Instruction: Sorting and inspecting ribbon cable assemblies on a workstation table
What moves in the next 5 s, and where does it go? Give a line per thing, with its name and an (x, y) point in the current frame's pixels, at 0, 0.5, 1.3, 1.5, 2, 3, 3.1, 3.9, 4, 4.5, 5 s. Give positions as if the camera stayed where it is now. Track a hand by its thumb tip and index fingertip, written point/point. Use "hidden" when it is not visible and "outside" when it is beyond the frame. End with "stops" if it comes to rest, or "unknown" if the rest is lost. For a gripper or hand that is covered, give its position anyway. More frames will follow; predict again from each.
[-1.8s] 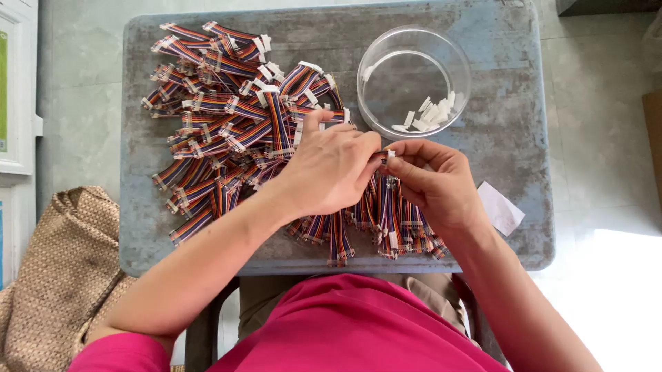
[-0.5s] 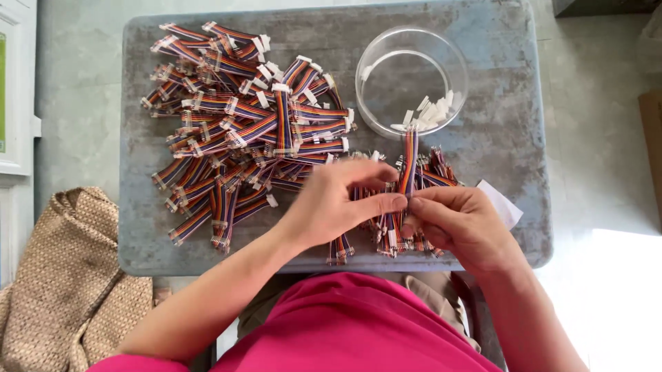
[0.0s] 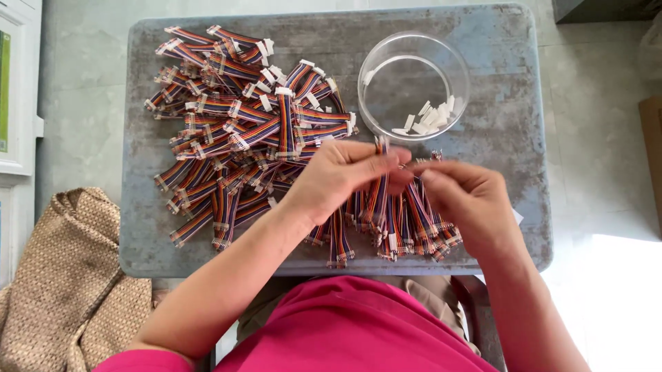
rainbow ribbon cable: (381, 181) (380, 209) (387, 190) (374, 178) (356, 205) (346, 206) (345, 205) (345, 202) (344, 201) (355, 194) (355, 195)
white plastic connector housing: hidden hidden hidden (408, 172) (393, 182) (398, 190) (398, 191) (392, 193) (393, 196) (390, 186) (387, 189)
left hand: (402, 159)/(412, 159) (409, 193)/(417, 195) (403, 177)/(411, 179) (388, 170)/(396, 171) (389, 198)/(394, 203) (385, 207)/(385, 210) (385, 205)/(385, 208) (381, 201)/(384, 202) (382, 202)/(385, 203) (384, 199)/(383, 207) (376, 194)/(378, 203)
right hand: (424, 178)/(413, 170) (405, 165)/(393, 171) (413, 162)/(400, 166) (415, 178)/(399, 153) (404, 180)/(398, 173) (407, 197)/(399, 184) (407, 198)/(399, 185) (397, 201)/(396, 189) (397, 201)/(396, 189) (389, 193)/(391, 185) (383, 198)/(386, 188)

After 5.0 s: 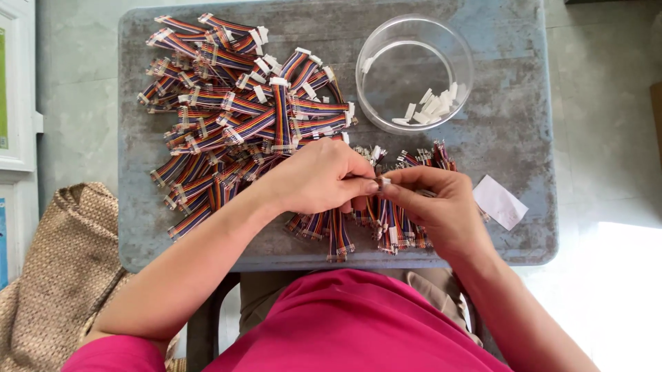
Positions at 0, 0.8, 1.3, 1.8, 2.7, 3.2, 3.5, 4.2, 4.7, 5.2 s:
rainbow ribbon cable: (352, 189) (327, 149) (278, 126) stops
rainbow ribbon cable: hidden hidden (431, 167) (498, 149) (396, 169) (383, 200) (385, 165) (364, 193) (356, 202) (353, 201)
white plastic connector housing: (385, 183) (361, 138) (295, 95) stops
white plastic connector housing: hidden hidden hidden hidden hidden hidden (423, 171) (404, 189) stops
left hand: (374, 187)/(376, 197) (346, 146)/(351, 154) (388, 168)/(388, 159) (424, 214)/(424, 192) (403, 138)/(418, 137) (415, 176)/(418, 184) (400, 160)/(405, 166) (397, 199)/(401, 208) (392, 199)/(390, 209) (391, 201)/(388, 208)
right hand: (382, 191)/(385, 181) (418, 165)/(415, 156) (455, 187)/(453, 178) (521, 169)/(525, 177) (400, 210)/(392, 222) (421, 156)/(416, 156) (429, 171)/(410, 144) (411, 188)/(403, 183) (415, 192)/(405, 179) (416, 194)/(408, 179)

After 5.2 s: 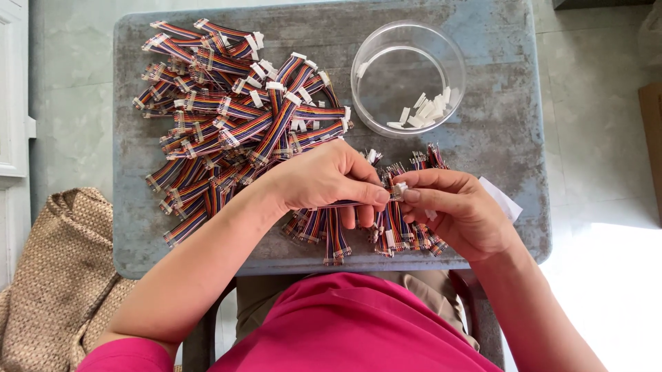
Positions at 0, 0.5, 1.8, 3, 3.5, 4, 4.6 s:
left hand: (387, 202)/(384, 210) (386, 205)/(382, 210) (382, 203)/(381, 205) (378, 201)/(384, 206) (378, 198)/(383, 203) (379, 197)/(383, 207) (382, 183)/(384, 192)
right hand: (411, 196)/(404, 182) (409, 198)/(400, 186) (405, 199)/(399, 186) (400, 196)/(398, 187) (405, 194)/(398, 184) (388, 202)/(392, 192) (397, 191)/(396, 182)

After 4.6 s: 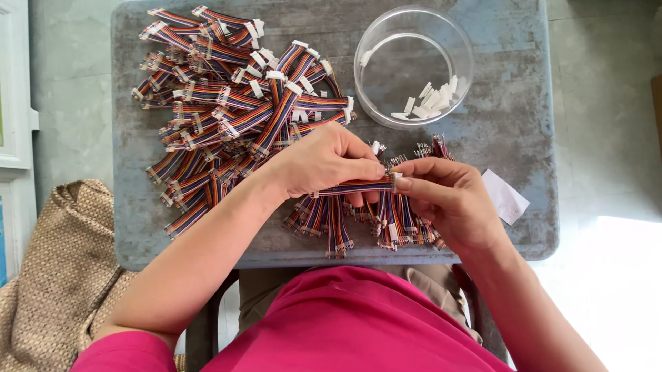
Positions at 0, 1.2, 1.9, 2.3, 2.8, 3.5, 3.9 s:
rainbow ribbon cable: (352, 187) (368, 178) (343, 151) (327, 134) stops
rainbow ribbon cable: hidden hidden (455, 175) (469, 174) (431, 157) (396, 206) (384, 175)
white plastic connector housing: (397, 181) (393, 176) (365, 140) (348, 119) stops
left hand: (385, 176)/(387, 185) (382, 171)/(377, 190) (342, 110)/(341, 96) (437, 201)/(441, 202) (437, 187)/(447, 191) (425, 190)/(431, 192) (404, 166)/(411, 171)
right hand: (400, 184)/(400, 174) (384, 180)/(388, 172) (462, 206)/(469, 216) (486, 200)/(485, 198) (426, 196)/(418, 202) (427, 166)/(417, 168) (431, 185)/(420, 150)

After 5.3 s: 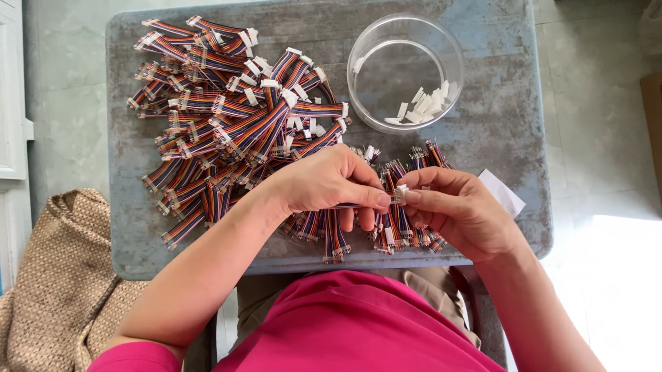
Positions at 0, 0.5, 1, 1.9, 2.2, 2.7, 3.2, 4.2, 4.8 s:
rainbow ribbon cable: (354, 205) (349, 202) (352, 201) (353, 199) (363, 195) (364, 192) (321, 149) (282, 118) (282, 118)
rainbow ribbon cable: hidden hidden hidden hidden hidden hidden (447, 180) (473, 154) (413, 159)
white plastic connector housing: (402, 191) (399, 192) (402, 195) (403, 196) (402, 190) (396, 189) (357, 136) (306, 92) (306, 92)
left hand: (387, 206)/(388, 213) (386, 207)/(384, 212) (388, 208)/(384, 212) (386, 205)/(386, 209) (390, 198)/(391, 206) (383, 190)/(377, 205) (341, 142)/(357, 150) (469, 206)/(484, 180) (423, 137)/(435, 132)
right hand: (411, 198)/(403, 185) (411, 199)/(401, 186) (411, 201)/(402, 188) (411, 204)/(402, 191) (403, 196)/(405, 185) (395, 194)/(398, 184) (441, 168)/(437, 158) (492, 192)/(493, 199) (409, 199)/(409, 203)

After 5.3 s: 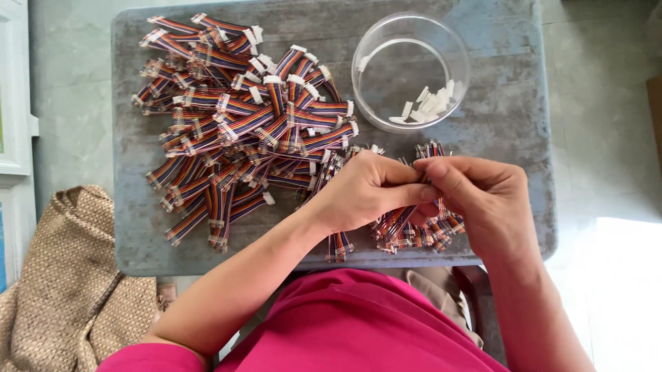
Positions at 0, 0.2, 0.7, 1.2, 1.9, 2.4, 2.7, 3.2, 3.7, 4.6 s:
rainbow ribbon cable: (401, 214) (398, 214) (404, 196) (402, 190) (384, 197) (377, 204) (364, 208) (361, 203) (359, 202) (374, 198)
white plastic connector housing: hidden hidden hidden hidden (423, 182) (418, 189) (418, 192) (417, 193) (414, 193) (409, 189)
left hand: (433, 195)/(422, 212) (428, 195)/(437, 201) (424, 182)/(430, 186) (420, 182)/(425, 180) (407, 194)/(415, 199) (413, 198)/(417, 201) (406, 209)/(405, 212) (404, 205)/(406, 207) (401, 204)/(404, 206) (399, 200)/(402, 209)
right hand: (432, 167)/(420, 164) (428, 172)/(417, 169) (429, 163)/(421, 162) (435, 160)/(416, 161) (423, 191)/(419, 160) (424, 194)/(418, 177) (428, 196)/(420, 182) (429, 198)/(420, 183) (428, 198)/(418, 183) (410, 196)/(412, 183)

